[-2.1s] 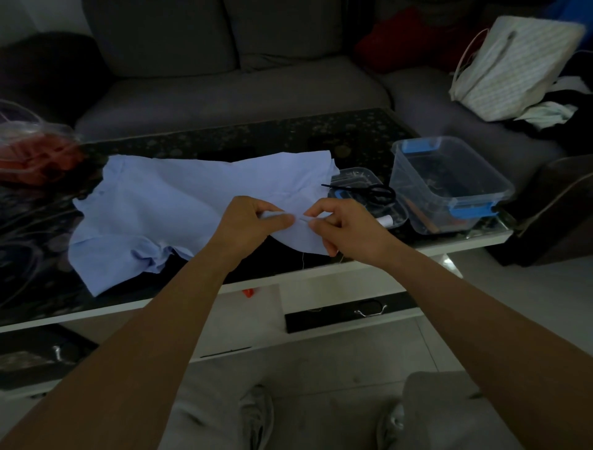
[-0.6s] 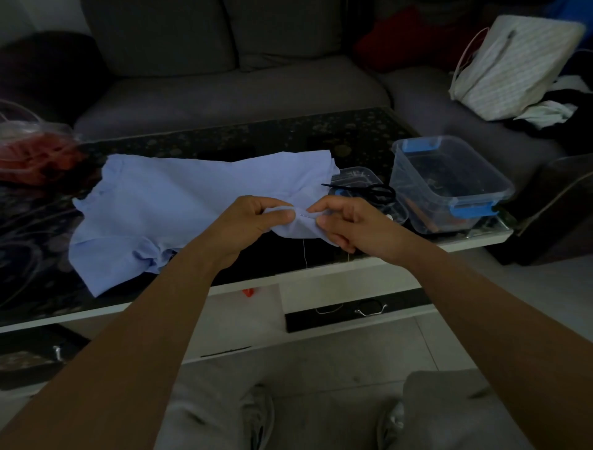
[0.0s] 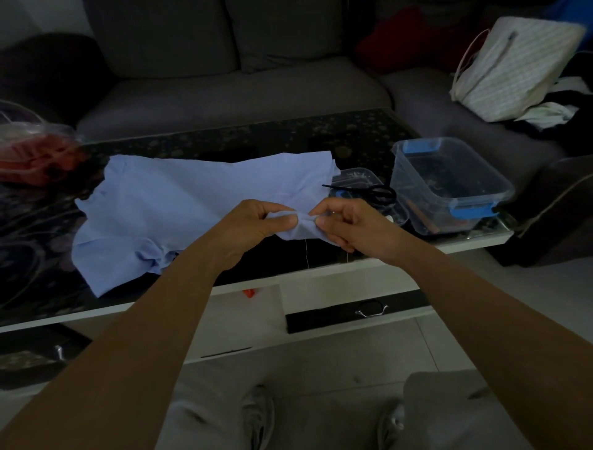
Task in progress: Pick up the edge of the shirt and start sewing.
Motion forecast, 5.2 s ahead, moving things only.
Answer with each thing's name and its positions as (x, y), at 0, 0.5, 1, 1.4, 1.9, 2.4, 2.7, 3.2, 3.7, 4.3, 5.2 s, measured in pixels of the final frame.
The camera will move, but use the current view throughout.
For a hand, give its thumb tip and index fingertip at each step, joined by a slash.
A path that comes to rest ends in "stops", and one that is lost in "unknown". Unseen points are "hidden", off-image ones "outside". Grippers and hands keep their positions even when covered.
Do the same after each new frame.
sewing needle with white thread: (311, 215) (311, 209) (315, 207) (310, 209) (297, 212) (309, 209) (315, 207) (315, 202) (313, 204) (311, 207) (317, 208)
left hand: (296, 217)/(304, 214) (299, 211)/(305, 211) (302, 213)/(307, 214) (302, 208)/(306, 211) (304, 210)/(306, 221) (286, 195)/(288, 198) (289, 197)/(292, 200) (294, 203)/(296, 207) (290, 199)/(293, 202) (297, 200)/(299, 207) (297, 201)/(299, 204)
right hand: (318, 218)/(310, 223) (312, 211)/(309, 217) (318, 211)/(310, 205) (314, 212)/(311, 200) (298, 210)/(301, 212) (326, 314)/(323, 322) (304, 209)/(306, 211) (306, 203)/(311, 207) (308, 298)/(309, 297) (301, 206)/(310, 210) (302, 208)/(310, 213)

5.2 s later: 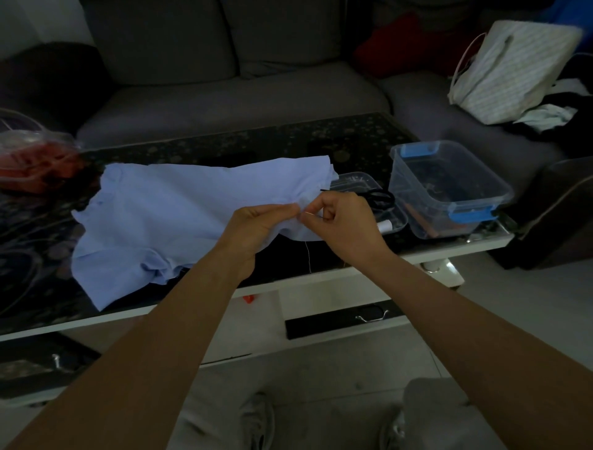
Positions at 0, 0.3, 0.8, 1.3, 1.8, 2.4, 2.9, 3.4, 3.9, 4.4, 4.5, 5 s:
sewing needle with white thread: (314, 214) (317, 214) (322, 212) (327, 213) (324, 214) (323, 223) (323, 223) (321, 228) (318, 223) (312, 222) stops
left hand: (294, 207)/(296, 210) (292, 208)/(295, 212) (303, 218)/(307, 216) (300, 218)/(302, 220) (298, 218)/(302, 218) (293, 217)/(301, 216) (294, 218)/(302, 219) (298, 222)/(300, 223) (297, 222)/(297, 223) (297, 221)/(305, 223) stops
right hand: (298, 214)/(307, 219) (293, 268)/(301, 269) (316, 215)/(304, 205) (317, 215)/(319, 222) (327, 215)/(320, 216) (324, 224)/(310, 225) (325, 226)/(312, 215) (323, 230)/(321, 234) (322, 225)/(317, 228) (325, 223)/(312, 224) (322, 223)/(312, 225) (316, 220)/(314, 230)

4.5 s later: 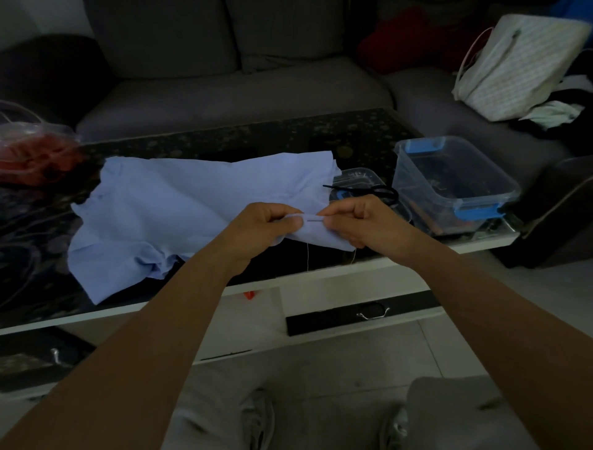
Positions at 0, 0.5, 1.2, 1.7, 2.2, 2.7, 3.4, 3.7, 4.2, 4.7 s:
sewing needle with white thread: (314, 217) (312, 214) (315, 211) (311, 215) (309, 211) (326, 191) (327, 208) (324, 208) (338, 240) (329, 214)
left hand: (300, 217)/(309, 219) (300, 219)/(307, 216) (306, 218)/(309, 218) (308, 212)/(310, 214) (309, 210)/(308, 212) (295, 207)/(298, 212) (298, 204)/(300, 206) (302, 204)/(303, 213) (299, 203)/(300, 205) (303, 208)/(305, 212)
right hand: (326, 218)/(315, 221) (319, 215)/(317, 226) (321, 215)/(311, 209) (313, 215)/(311, 210) (310, 203)/(313, 208) (319, 202)/(322, 208) (311, 215)/(317, 214) (308, 208)/(315, 213) (327, 253)/(324, 252) (311, 215)/(316, 221)

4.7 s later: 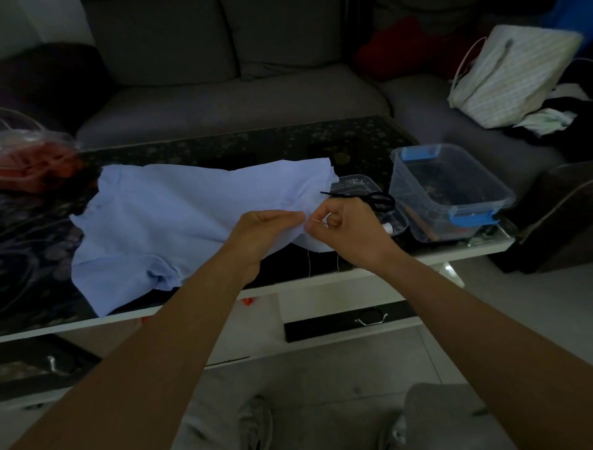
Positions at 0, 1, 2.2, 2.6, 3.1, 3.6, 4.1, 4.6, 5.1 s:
sewing needle with white thread: (326, 221) (324, 221) (337, 218) (334, 209) (321, 223) (321, 227) stops
left hand: (300, 215)/(302, 219) (302, 216)/(304, 219) (308, 222)/(312, 226) (309, 222)/(313, 222) (306, 219)/(311, 218) (305, 219)/(309, 218) (305, 222)/(310, 221) (308, 225)/(310, 228) (308, 225)/(307, 230)
right hand: (308, 223)/(314, 228) (307, 223)/(314, 230) (321, 223)/(322, 224) (340, 213)/(329, 205) (330, 224)/(323, 225) (332, 226)/(319, 223) (331, 228)/(320, 227) (332, 234)/(325, 234) (327, 229)/(326, 233)

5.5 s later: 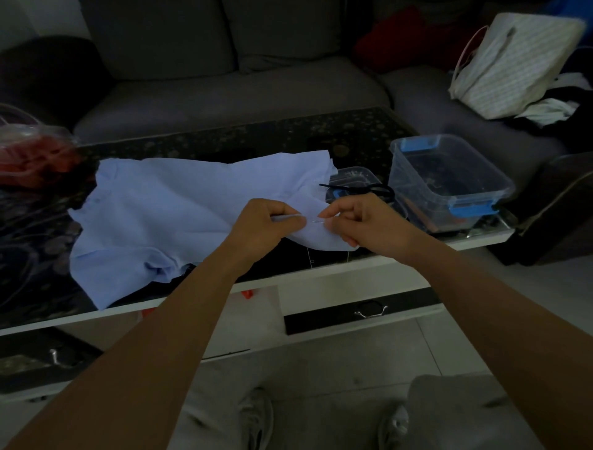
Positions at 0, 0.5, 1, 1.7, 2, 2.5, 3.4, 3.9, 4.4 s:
sewing needle with white thread: (320, 218) (318, 212) (312, 210) (317, 209) (313, 209) (300, 206) (317, 210) (313, 317) (327, 197)
left hand: (302, 216)/(304, 219) (301, 212)/(310, 212) (303, 212)/(312, 210) (307, 212)/(314, 213) (308, 209)/(311, 211) (301, 208)/(302, 223) (296, 201)/(303, 206) (292, 197)/(292, 202) (299, 203)/(302, 209)
right hand: (326, 220)/(320, 221) (326, 215)/(318, 218) (317, 209)/(318, 217) (321, 209)/(318, 203) (316, 207)/(319, 198) (302, 204)/(304, 207) (301, 213)/(313, 211) (310, 306)/(309, 308) (302, 212)/(315, 214)

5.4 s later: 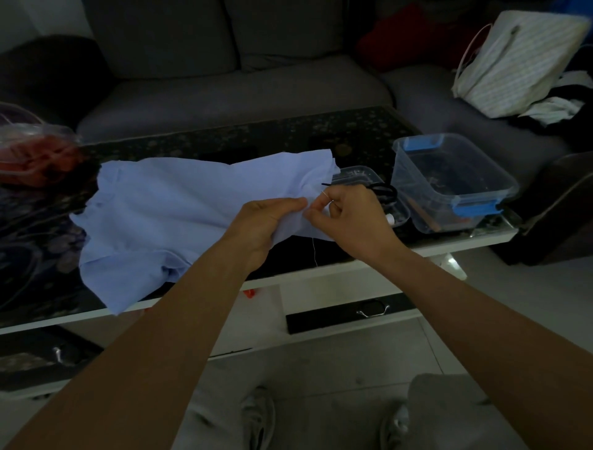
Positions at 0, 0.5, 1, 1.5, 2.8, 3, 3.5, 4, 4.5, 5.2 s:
sewing needle with white thread: (329, 198) (331, 198) (315, 206) (332, 202) (345, 191) (346, 190) (348, 189) (357, 197) (384, 180) hidden
left hand: (301, 201)/(307, 204) (303, 199)/(308, 203) (301, 198)/(307, 201) (304, 204)/(308, 209) (315, 211)/(312, 211) (312, 210)/(308, 213) (298, 198)/(300, 196) (301, 209)/(303, 219) (292, 198)/(292, 210) (310, 221)/(311, 225)
right hand: (307, 209)/(314, 216) (299, 214)/(314, 215) (299, 229)/(308, 234) (321, 206)/(329, 213) (324, 209)/(321, 219) (324, 210)/(321, 218) (327, 209)/(324, 219) (341, 210)/(343, 222) (350, 196)/(352, 203) (316, 218)/(313, 213)

